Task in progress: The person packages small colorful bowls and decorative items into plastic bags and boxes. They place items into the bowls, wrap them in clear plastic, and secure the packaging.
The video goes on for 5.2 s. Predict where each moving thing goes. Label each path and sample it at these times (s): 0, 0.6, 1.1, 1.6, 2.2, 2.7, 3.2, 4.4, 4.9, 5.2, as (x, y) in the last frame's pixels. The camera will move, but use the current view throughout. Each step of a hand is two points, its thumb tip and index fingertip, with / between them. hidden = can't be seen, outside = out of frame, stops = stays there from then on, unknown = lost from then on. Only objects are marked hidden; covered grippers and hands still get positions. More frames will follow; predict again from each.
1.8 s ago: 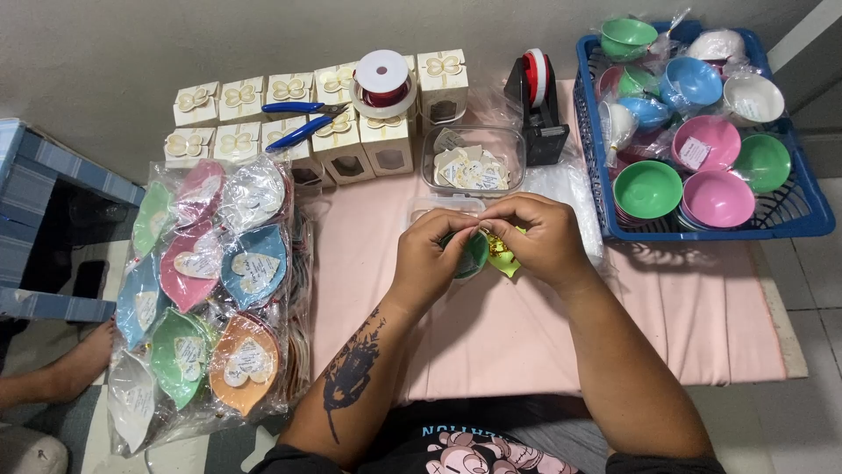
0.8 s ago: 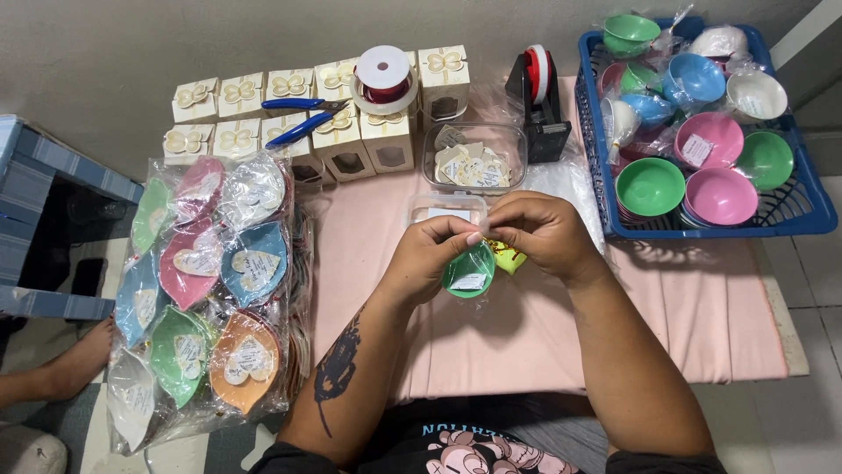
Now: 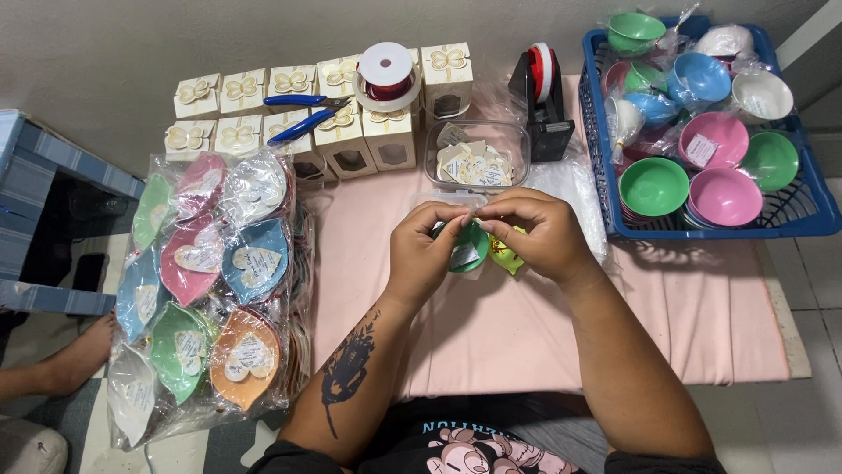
left hand: (468, 218)/(468, 212) (468, 218)/(470, 212) (468, 217)/(469, 212) (471, 219)/(471, 214) (468, 220)/(472, 215) (467, 219)/(471, 213) (472, 221)/(475, 218) (476, 231)/(476, 231) (469, 216)/(471, 218) (469, 216)/(473, 215)

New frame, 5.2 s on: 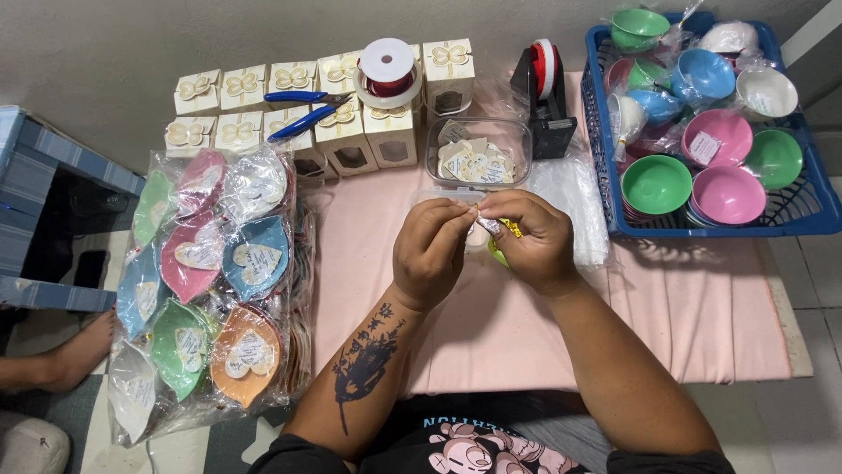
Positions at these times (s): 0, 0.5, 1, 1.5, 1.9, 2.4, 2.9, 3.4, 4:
left hand: (470, 213)/(474, 213) (468, 214)/(473, 215) (468, 217)/(472, 220) (473, 219)/(475, 216) (471, 220)/(473, 220) (471, 217)/(475, 209) (462, 213)/(468, 197) (437, 200)/(469, 206) (428, 198)/(456, 200)
right hand: (486, 218)/(485, 214) (485, 220)/(483, 218) (486, 219)/(486, 223) (487, 217)/(490, 220) (487, 212)/(490, 211) (485, 213)/(487, 208) (500, 198)/(499, 203) (500, 215)/(501, 235) (496, 214)/(485, 225)

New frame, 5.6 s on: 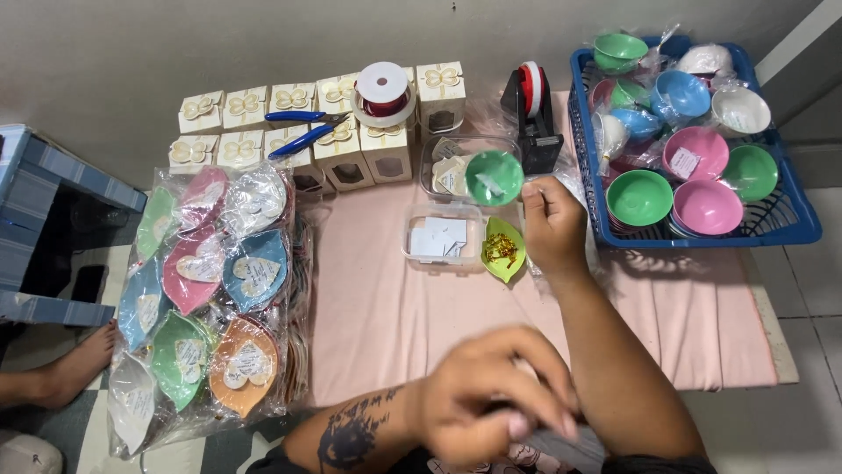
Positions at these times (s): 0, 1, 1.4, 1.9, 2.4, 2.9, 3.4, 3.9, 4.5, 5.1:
green bowl wrapped in clear plastic: (495, 178) (482, 194) (479, 221) (531, 177) outside (761, 212) stops
left hand: (513, 407)/(552, 412) outside (491, 243)/(477, 207) (480, 245)/(478, 206) (479, 238)/(485, 221) (478, 239)/(486, 224) (492, 255)/(495, 242) (543, 307)/(557, 277) (540, 294)/(552, 264) (540, 295)/(557, 268)
right hand: (526, 189)/(518, 196) (521, 184)/(514, 200) (512, 203)/(512, 222) (577, 179)/(571, 197) outside (788, 212)/(785, 213) (727, 237)/(720, 230) (587, 274)/(580, 272) (569, 268)/(577, 278) (575, 261)/(575, 266)

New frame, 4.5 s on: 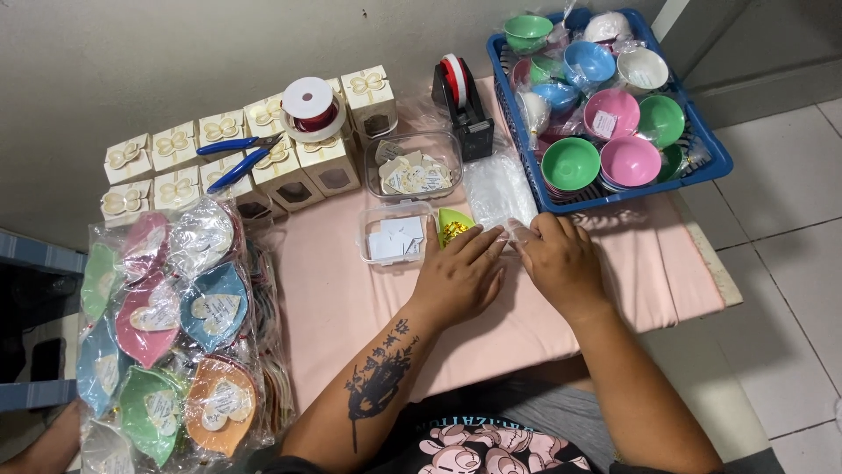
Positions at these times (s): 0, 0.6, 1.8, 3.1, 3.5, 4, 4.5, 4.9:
clear plastic bag: (501, 198) (501, 198) (505, 208) (419, 204) stops
left hand: (500, 271)/(505, 241) (500, 272)/(511, 244) (506, 284)/(503, 256) (418, 220)/(433, 236) (442, 225)/(450, 216) (440, 227)/(448, 227) stops
right hand: (521, 241)/(530, 250) (527, 234)/(528, 239) (537, 259)/(537, 262) (461, 208)/(457, 177) (449, 209)/(444, 200) (538, 176)/(535, 172) (647, 167)/(665, 161) (673, 161)/(672, 155)

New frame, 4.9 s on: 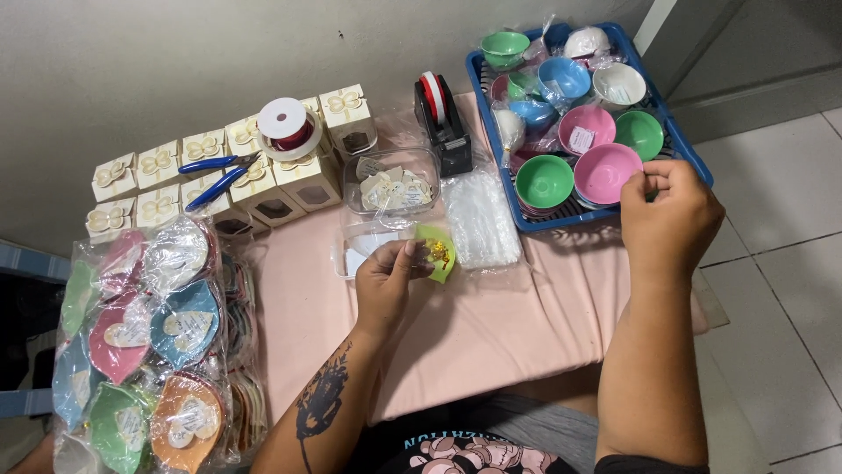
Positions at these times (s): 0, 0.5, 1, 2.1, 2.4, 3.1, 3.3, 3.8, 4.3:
small pink bowl: (608, 172) (606, 177) (608, 174) (411, 216) (434, 197) (416, 211) (407, 222) (402, 226) (422, 216)
clear plastic bag: (393, 221) (391, 219) (389, 218) (369, 216) (369, 213) (369, 220) (377, 224) (398, 242) (397, 231)
left hand: (412, 249)/(422, 247) (410, 246)/(420, 243) (407, 245)/(419, 242) (371, 231)/(373, 212) (372, 229)/(386, 215) (386, 231)/(397, 218) (390, 227)/(397, 213) (407, 234)/(407, 225) (347, 248)/(372, 201)
right hand: (647, 179)/(646, 173) (653, 183)/(642, 183) (645, 179)/(646, 180) (437, 198)/(442, 205) (465, 189)/(471, 199) (446, 199)/(451, 210) (432, 208)/(437, 212) (414, 220)/(416, 204) (442, 191)/(432, 189)

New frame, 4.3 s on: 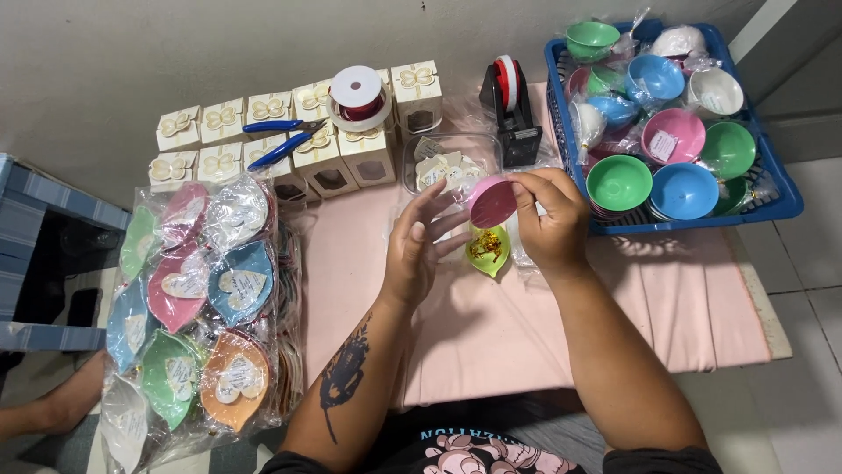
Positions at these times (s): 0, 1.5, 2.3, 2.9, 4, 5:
small pink bowl: (493, 203) (395, 226) (390, 219) (399, 223) (412, 220) (420, 222)
clear plastic bag: (467, 215) (413, 220) (406, 200) (417, 207) (433, 209) (440, 217)
small white paper label: hidden hidden hidden (441, 221) (481, 196) (469, 208)
left hand: (420, 225)/(441, 181) (382, 214)/(386, 201) (364, 217)/(378, 197) (370, 222)/(387, 200) (396, 208)/(401, 191) (440, 221)/(406, 194)
right hand: (520, 179)/(509, 175) (484, 206)/(481, 183) (441, 234)/(443, 238) (453, 217)/(447, 210) (501, 191)/(500, 182) (489, 211)/(477, 196)

